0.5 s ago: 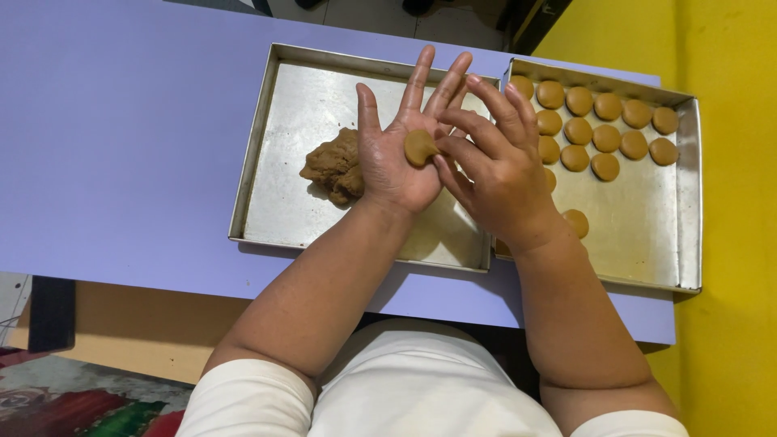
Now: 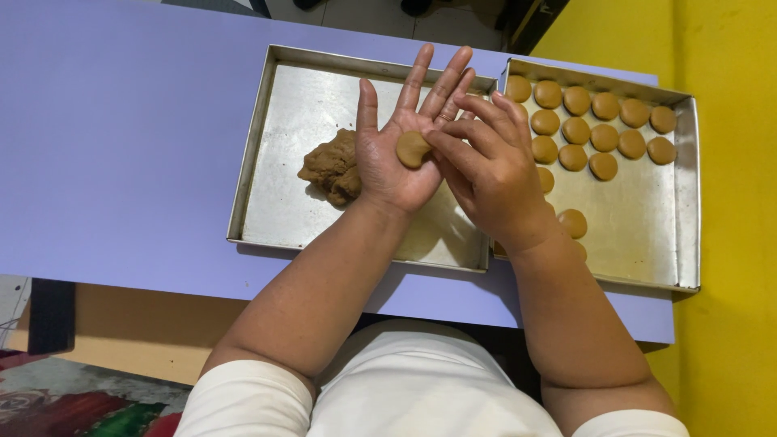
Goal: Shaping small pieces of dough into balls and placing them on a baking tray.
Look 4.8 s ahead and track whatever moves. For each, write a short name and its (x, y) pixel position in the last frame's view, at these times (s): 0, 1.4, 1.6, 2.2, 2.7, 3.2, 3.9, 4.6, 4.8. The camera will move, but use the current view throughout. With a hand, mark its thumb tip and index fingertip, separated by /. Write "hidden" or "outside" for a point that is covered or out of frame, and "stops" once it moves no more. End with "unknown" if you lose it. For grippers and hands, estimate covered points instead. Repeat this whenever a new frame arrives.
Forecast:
left hand: (365, 78)/(432, 46) (379, 88)/(475, 51) (418, 129)/(466, 89) (444, 156)/(477, 88) (391, 88)/(465, 54) (395, 88)/(476, 69) (397, 93)/(472, 65) (403, 132)/(445, 87) (456, 123)/(501, 95)
right hand: (436, 146)/(429, 136) (425, 193)/(411, 110) (398, 235)/(369, 150) (403, 234)/(372, 151) (402, 209)/(375, 140) (436, 155)/(432, 81) (415, 185)/(402, 107) (401, 216)/(375, 138) (435, 167)/(427, 90)

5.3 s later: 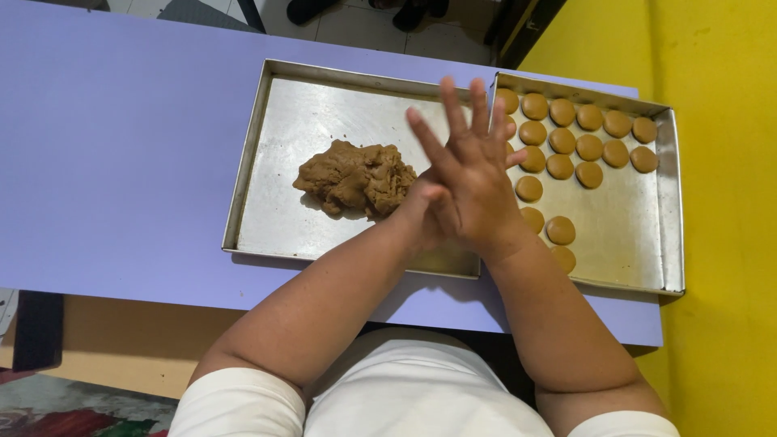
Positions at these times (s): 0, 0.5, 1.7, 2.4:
left hand: (435, 125)/(480, 102) (445, 148)/(480, 107) (441, 119)/(487, 113) (433, 116)/(496, 114)
right hand: (428, 193)/(412, 117) (416, 196)/(397, 135) (437, 161)/(438, 94) (489, 159)/(476, 81)

